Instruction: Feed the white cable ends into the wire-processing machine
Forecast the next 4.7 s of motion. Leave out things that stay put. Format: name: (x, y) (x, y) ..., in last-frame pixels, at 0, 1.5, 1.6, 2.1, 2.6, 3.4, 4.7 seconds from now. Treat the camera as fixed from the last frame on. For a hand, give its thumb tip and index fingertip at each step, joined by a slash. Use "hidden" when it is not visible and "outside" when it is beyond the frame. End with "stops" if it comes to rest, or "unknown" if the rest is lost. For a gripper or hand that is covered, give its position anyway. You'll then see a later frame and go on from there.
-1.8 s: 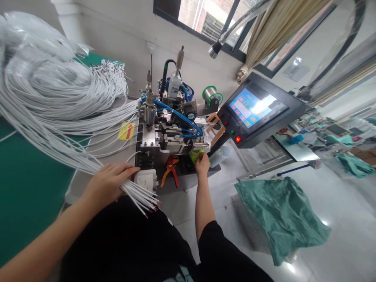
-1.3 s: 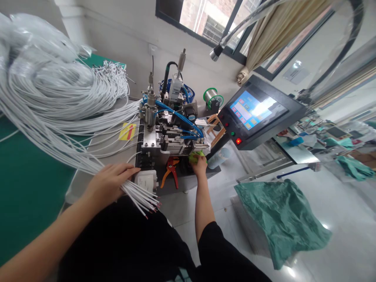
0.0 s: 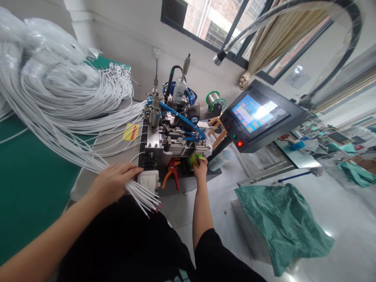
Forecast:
bunch of white cables: (100, 167) (100, 167) (100, 167) (97, 167) (96, 166) (92, 167) (90, 165)
single white cable: hidden hidden hidden hidden (149, 195) (144, 172) (144, 163)
left hand: (131, 178)/(142, 171) (131, 178)/(141, 171) (131, 178)/(142, 171) (133, 177)/(142, 169) (133, 177)/(142, 171) (137, 175)/(143, 172) (128, 170)/(139, 165)
right hand: (194, 163)/(195, 159) (196, 160)/(196, 159) (196, 161)/(195, 159) (182, 174)/(179, 175) (163, 197)/(164, 201) (164, 165)/(164, 169) (158, 162)/(160, 166)

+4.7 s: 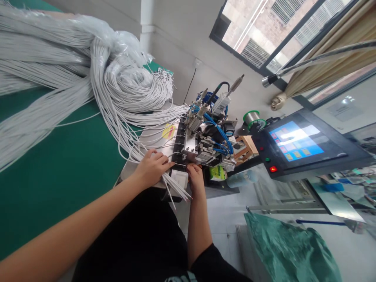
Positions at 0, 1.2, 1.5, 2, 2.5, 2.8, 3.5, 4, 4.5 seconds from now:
single white cable: (180, 164) (176, 153) (176, 153) hidden hidden hidden hidden hidden hidden
single white cable: hidden (187, 177) (183, 173) (181, 169) (180, 165) stops
left hand: (164, 166)/(173, 164) (166, 170)/(174, 171) (168, 174)/(177, 174) (165, 168)/(172, 167) (158, 170)/(170, 165) (158, 171)/(169, 164) (156, 171)/(169, 165) (157, 169)/(170, 164) (158, 167)/(169, 163)
right hand: (188, 166)/(188, 170) (199, 179)/(197, 179) (198, 171)/(196, 171) (193, 169)/(191, 169) (189, 166)/(188, 170) (188, 166)/(189, 171) (188, 166)/(190, 171) (189, 166)/(188, 171) (187, 168)/(187, 172)

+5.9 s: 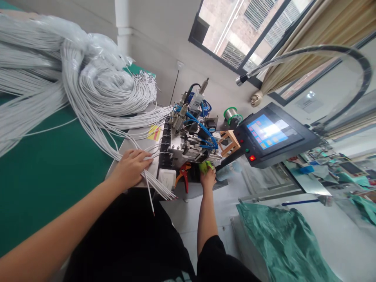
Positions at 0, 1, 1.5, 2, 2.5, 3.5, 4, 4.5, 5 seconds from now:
bunch of white cables: (117, 156) (124, 159) (127, 161) (127, 163) (123, 161) stops
single white cable: hidden hidden (170, 178) (171, 174) (167, 167) (169, 167) (168, 164) stops
left hand: (141, 168)/(152, 162) (151, 171)/(160, 168) (158, 176)/(163, 173) (156, 175)/(163, 174) (152, 169)/(157, 169) (149, 169)/(160, 167) (146, 169)/(159, 165) stops
right hand: (203, 172)/(208, 167) (193, 174)/(191, 170) (178, 181)/(174, 179) (185, 170)/(181, 169) (180, 168)/(176, 166) (179, 167)/(176, 166) (176, 165)/(176, 167) stops

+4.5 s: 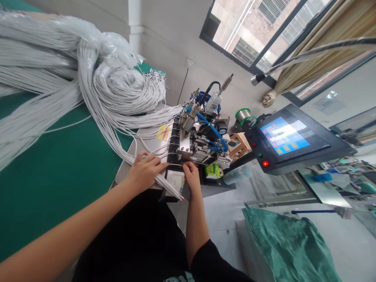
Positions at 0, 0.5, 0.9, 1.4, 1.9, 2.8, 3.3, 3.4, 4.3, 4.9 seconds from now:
single white cable: (176, 164) (175, 165) (174, 165) (173, 154) (173, 154) hidden hidden hidden hidden hidden
single white cable: hidden hidden hidden (174, 191) (176, 183) (178, 175) stops
left hand: (155, 169)/(167, 164) (153, 170)/(167, 164) (152, 170)/(166, 165) (157, 166)/(165, 160) (158, 169)/(169, 167) (166, 175)/(167, 174) stops
right hand: (184, 165)/(183, 169) (183, 166)/(184, 170) (187, 169)/(186, 175) (182, 195)/(183, 195) (185, 187)/(183, 190) (189, 175)/(188, 178) stops

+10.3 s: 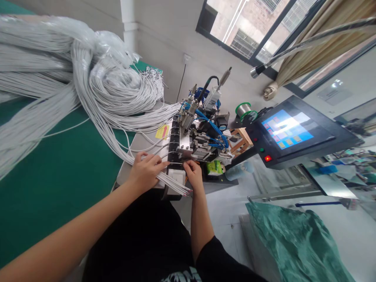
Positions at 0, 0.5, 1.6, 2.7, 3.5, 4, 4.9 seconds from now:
single white cable: hidden hidden (179, 186) (183, 173) (179, 165) (177, 163) (175, 163)
left hand: (156, 169)/(168, 164) (155, 170)/(168, 163) (160, 166)/(165, 164) (172, 175)/(174, 175) (161, 167)/(172, 165) (159, 167)/(171, 163) (158, 170)/(169, 163)
right hand: (185, 163)/(184, 169) (184, 163)/(184, 169) (190, 190)/(190, 194) (195, 172)/(191, 174) (187, 165)/(184, 165) (185, 164)/(183, 167) (215, 168)/(218, 165)

